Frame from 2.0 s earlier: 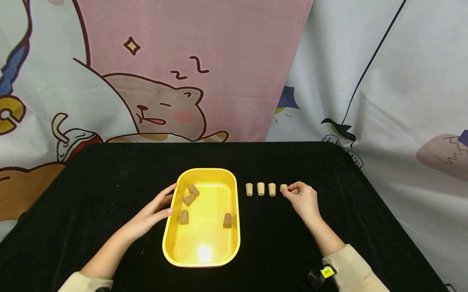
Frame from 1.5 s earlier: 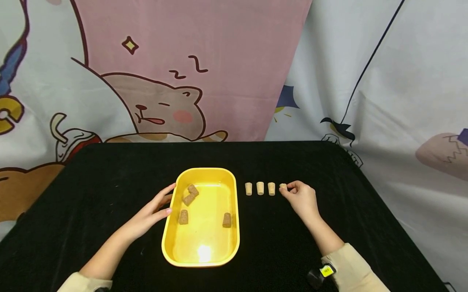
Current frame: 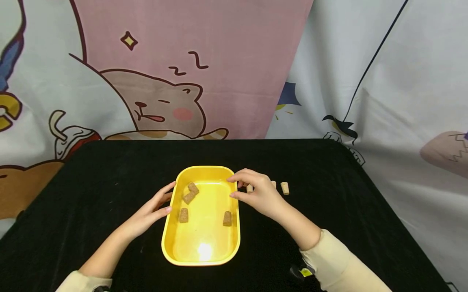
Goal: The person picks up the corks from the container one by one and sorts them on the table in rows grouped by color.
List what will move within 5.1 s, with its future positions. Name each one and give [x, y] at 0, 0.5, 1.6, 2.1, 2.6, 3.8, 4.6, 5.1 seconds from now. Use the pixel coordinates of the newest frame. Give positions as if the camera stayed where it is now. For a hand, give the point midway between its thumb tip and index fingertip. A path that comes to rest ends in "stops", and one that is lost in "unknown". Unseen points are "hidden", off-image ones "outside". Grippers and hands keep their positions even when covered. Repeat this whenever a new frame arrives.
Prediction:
brown cork: [184, 215] [184, 215] [184, 215] [184, 218] [188, 210] [211, 187] [249, 188] [251, 197]
right hand: [234, 190] [204, 203] [189, 215] [189, 219] [193, 211] [217, 190] [252, 190] [255, 200]

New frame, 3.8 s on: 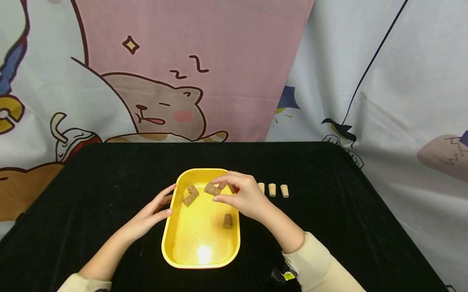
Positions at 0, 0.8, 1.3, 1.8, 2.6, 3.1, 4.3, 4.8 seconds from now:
brown cork: [212, 190] [249, 191] [251, 200] [250, 204] [250, 208] stops
right hand: [217, 193] [252, 193] [255, 202] [255, 207] [255, 207] [246, 197] [198, 195] [194, 197]

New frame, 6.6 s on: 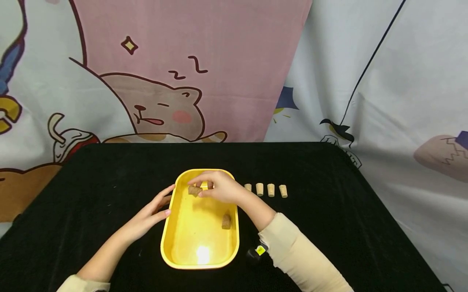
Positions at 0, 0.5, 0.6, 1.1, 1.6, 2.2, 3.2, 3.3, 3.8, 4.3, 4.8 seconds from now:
brown cork: [195, 191] [204, 189] [208, 189] [233, 191] [251, 195] [260, 204] [261, 205] stops
right hand: [198, 191] [207, 190] [212, 190] [237, 192] [256, 196] [266, 205] [265, 208] [265, 208] [265, 202] [239, 196] [228, 205]

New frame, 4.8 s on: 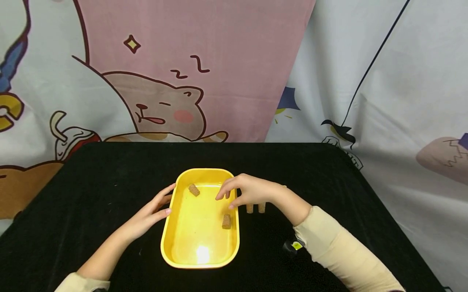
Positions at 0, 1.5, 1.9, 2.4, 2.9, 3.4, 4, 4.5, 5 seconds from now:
brown cork: [227, 221] [228, 224] [228, 225] [224, 224] [219, 218] [216, 206] [235, 193] [258, 192] [270, 197]
right hand: [228, 205] [234, 222] [233, 224] [231, 224] [225, 218] [221, 205] [241, 193] [264, 193] [278, 198]

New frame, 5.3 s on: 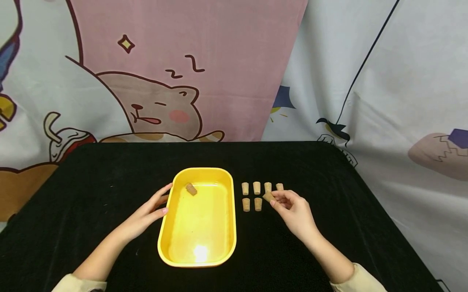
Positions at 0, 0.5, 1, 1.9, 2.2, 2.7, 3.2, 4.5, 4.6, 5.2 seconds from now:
right hand: [277, 199] [278, 201] [278, 204] [274, 205] [274, 206] [273, 198] [240, 187] [196, 189] stops

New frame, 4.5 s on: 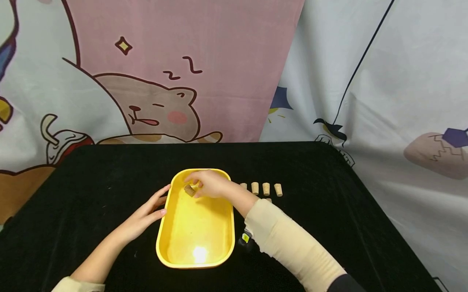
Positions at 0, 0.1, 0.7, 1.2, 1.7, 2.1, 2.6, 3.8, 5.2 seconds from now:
brown cork: [189, 191] [189, 191] [189, 191] [190, 191] [191, 186] [196, 183] [207, 186] [261, 197] [281, 204]
right hand: [194, 190] [193, 191] [193, 192] [193, 192] [195, 188] [200, 185] [211, 187] [267, 199] [287, 206]

